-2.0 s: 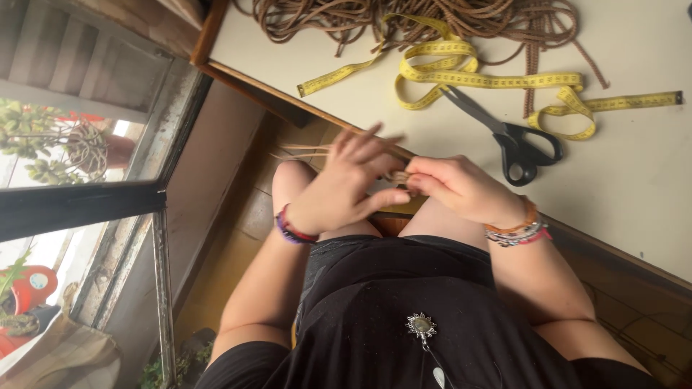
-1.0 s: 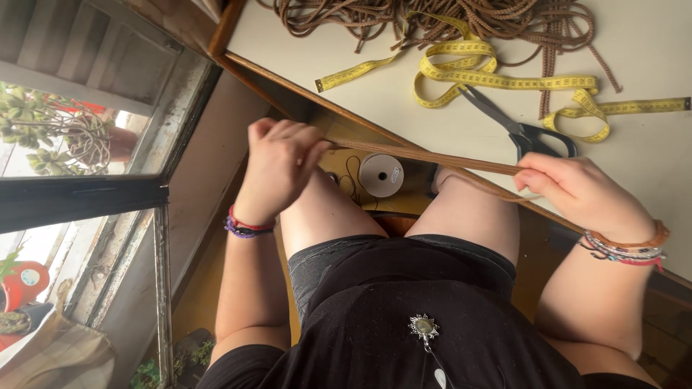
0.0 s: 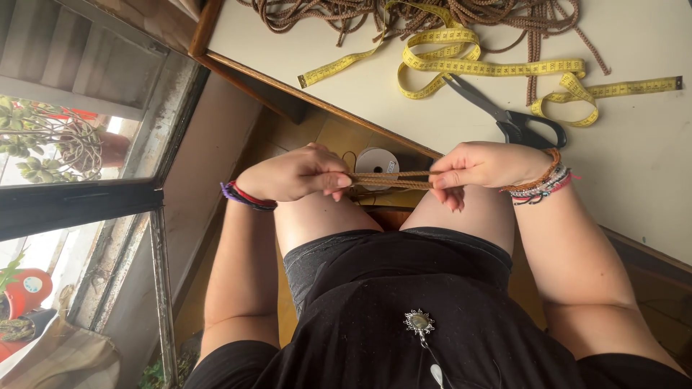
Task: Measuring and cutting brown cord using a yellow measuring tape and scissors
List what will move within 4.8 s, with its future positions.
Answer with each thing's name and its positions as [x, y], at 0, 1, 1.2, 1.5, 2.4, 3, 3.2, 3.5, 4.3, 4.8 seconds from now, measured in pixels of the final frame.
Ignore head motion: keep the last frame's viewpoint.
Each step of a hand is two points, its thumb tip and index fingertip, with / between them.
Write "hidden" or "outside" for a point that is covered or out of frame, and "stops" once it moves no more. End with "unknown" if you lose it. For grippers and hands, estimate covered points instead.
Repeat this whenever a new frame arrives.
folded bundle of brown cord: [391, 179] [386, 175] [395, 177] [399, 170] [410, 176] [410, 178] [400, 178] [422, 181] [408, 138] [409, 150]
left hand: [350, 181]/[334, 200] [375, 185]/[357, 203] [395, 176]/[369, 194] [374, 166]/[364, 191] [408, 170]/[402, 184] [406, 166]/[403, 178] [382, 164]/[374, 173] [424, 175]/[410, 185] [372, 125]/[378, 131] [405, 127]/[412, 123]
right hand: [432, 182]/[442, 203] [410, 174]/[397, 154] [397, 185]/[381, 153] [428, 178]/[423, 179] [404, 197]/[397, 165] [411, 172]/[405, 172] [423, 182]/[429, 193] [408, 191]/[394, 138] [430, 156]/[423, 179] [420, 166]/[414, 188]

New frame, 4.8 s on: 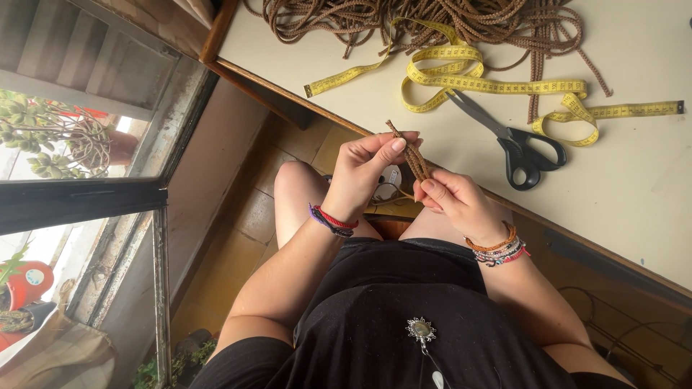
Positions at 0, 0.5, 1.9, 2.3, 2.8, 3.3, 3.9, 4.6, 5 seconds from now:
folded bundle of brown cord: [414, 160] [410, 165] [414, 157] [417, 163] [417, 171] [415, 155] [419, 182] [424, 162] [435, 184]
left hand: [411, 137]/[418, 134] [411, 139]/[414, 132] [415, 137]/[416, 131] [426, 143]/[428, 137] [430, 153]/[433, 146] [400, 121]/[406, 119] [400, 165]/[379, 124] [335, 137]/[333, 144] [439, 197]/[439, 191]
right hand: [424, 177]/[417, 198] [420, 188]/[411, 207] [412, 173]/[414, 201] [420, 174]/[424, 203] [421, 180]/[430, 208] [435, 174]/[427, 194] [453, 199]/[459, 218] [504, 185]/[512, 204] [446, 190]/[461, 202]

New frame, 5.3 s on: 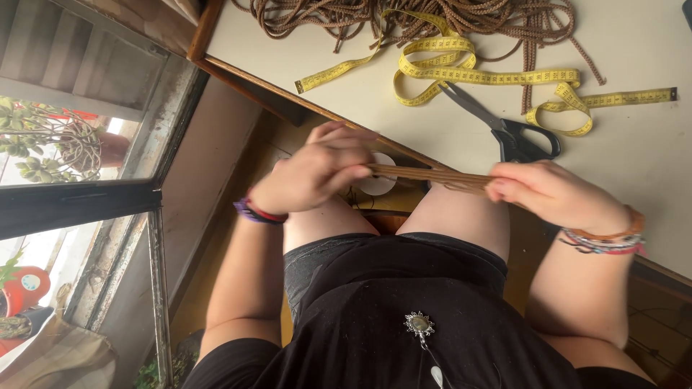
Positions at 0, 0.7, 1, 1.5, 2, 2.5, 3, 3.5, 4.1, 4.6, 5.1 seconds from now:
black-handled scissors: [502, 128] [502, 128] [502, 128] [502, 128] [502, 128] [502, 128] [502, 128] [495, 140] [438, 188] [422, 170] [485, 140]
folded bundle of brown cord: [427, 175] [420, 179] [408, 170] [429, 182] [385, 179] [408, 185] [424, 166] [391, 148] [377, 139] [398, 157] [389, 145]
left hand: [368, 176]/[371, 176] [403, 192]/[410, 189] [329, 167]/[330, 178] [432, 189]/[419, 197] [337, 174]/[329, 194] [398, 199]/[394, 169] [420, 181]/[404, 197] [380, 157]/[376, 183] [365, 155]/[370, 178] [389, 175]/[386, 194] [380, 161]/[381, 183]
right hand: [494, 187]/[496, 202] [439, 194]/[441, 195] [494, 183]/[499, 199] [438, 181]/[441, 197] [438, 181]/[454, 206] [422, 189]/[440, 209] [474, 154]/[472, 130] [502, 183]/[513, 131] [469, 229]/[421, 212] [441, 218]/[419, 201] [498, 176]/[494, 130]

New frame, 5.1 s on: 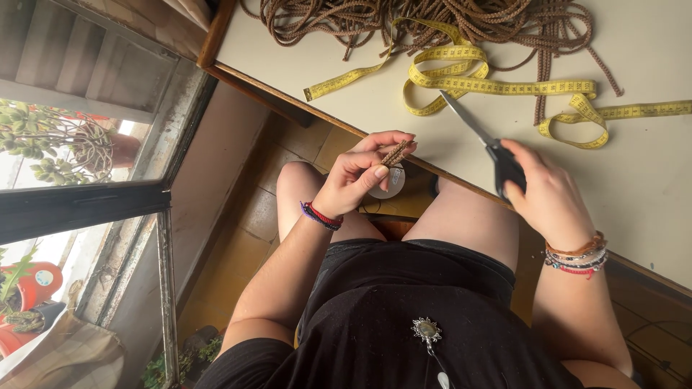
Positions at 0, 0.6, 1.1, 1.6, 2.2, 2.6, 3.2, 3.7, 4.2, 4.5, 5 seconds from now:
black-handled scissors: [494, 149] [502, 137] stops
folded bundle of brown cord: [396, 155] [398, 141] [262, 93] [443, 159] [303, 90] [390, 143] [394, 53] outside hidden hidden hidden
long brown cord strand: hidden [456, 131] [412, 201] [495, 106] [408, 178] [478, 166] [449, 122] [433, 113] [407, 139] [436, 182] [433, 152]
left hand: [387, 170]/[387, 191] [391, 156]/[401, 179] [238, 79]/[271, 98] [433, 174]/[429, 185] [325, 101]/[351, 108] [401, 139]/[413, 160] [406, 46]/[409, 68] outside [325, 73]/[346, 101] [424, 167]/[422, 164] [373, 159]/[378, 133]
right hand: [507, 184]/[504, 138] [458, 150]/[439, 173] [425, 201]/[425, 218] [495, 122]/[485, 159] [418, 182]/[418, 201] [494, 130]/[472, 155] [435, 141]/[419, 149] [433, 100]/[419, 112] [471, 149]/[465, 153] [468, 180]/[462, 186] [477, 195]/[476, 206]

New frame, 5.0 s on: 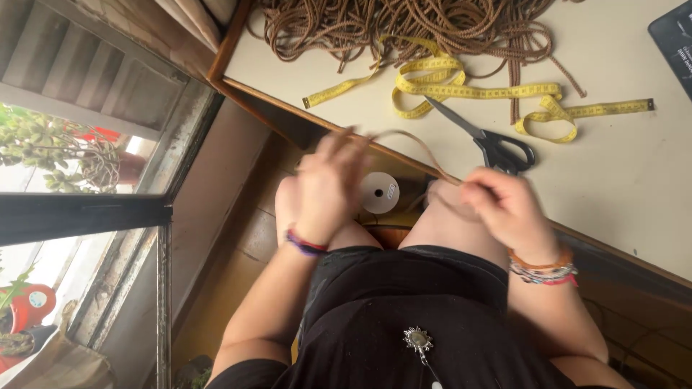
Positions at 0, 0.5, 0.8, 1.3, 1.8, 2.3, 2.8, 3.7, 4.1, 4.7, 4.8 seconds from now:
long brown cord strand: [422, 149] [409, 169] [401, 158] [402, 153] [413, 155] [426, 179] [427, 175] [409, 157] [406, 157] [432, 183] [413, 160]
left hand: [368, 158]/[372, 134] [353, 152]/[351, 146] [332, 139]/[340, 143] [314, 124]/[322, 135] [350, 145]/[339, 125] [425, 186]/[415, 152] [421, 178]/[414, 175] [342, 138]/[332, 138] [341, 150]/[344, 126] [398, 174]/[408, 168] [354, 143]/[350, 139]
right hand: [464, 187]/[464, 198] [466, 179]/[461, 188] [462, 169]/[459, 186] [479, 165]/[477, 191] [471, 174]/[471, 194] [441, 183]/[442, 199] [438, 175]/[437, 195] [462, 168]/[458, 189] [461, 171]/[455, 189] [448, 175]/[445, 193] [462, 172]/[460, 194]

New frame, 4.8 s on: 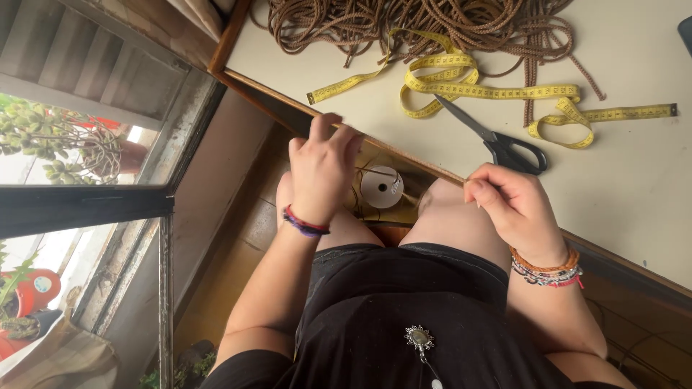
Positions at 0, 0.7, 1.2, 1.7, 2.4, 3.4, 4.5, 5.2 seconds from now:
long brown cord strand: [419, 163] [419, 162] [418, 165] [439, 175] [418, 174] [433, 182] [419, 170] [426, 189]
left hand: [358, 143]/[354, 138] [358, 148]/[353, 147] [376, 143]/[375, 138] [444, 202]/[433, 192] [386, 153]/[386, 152] [421, 177]/[415, 175] [389, 157]/[378, 161] [413, 191]/[423, 174]
right hand: [470, 178]/[467, 201] [469, 178]/[462, 199] [453, 181]/[448, 201] [447, 183]/[446, 205] [448, 187]/[444, 204] [448, 188]/[443, 205] [458, 172]/[457, 187] [444, 201]/[445, 204]

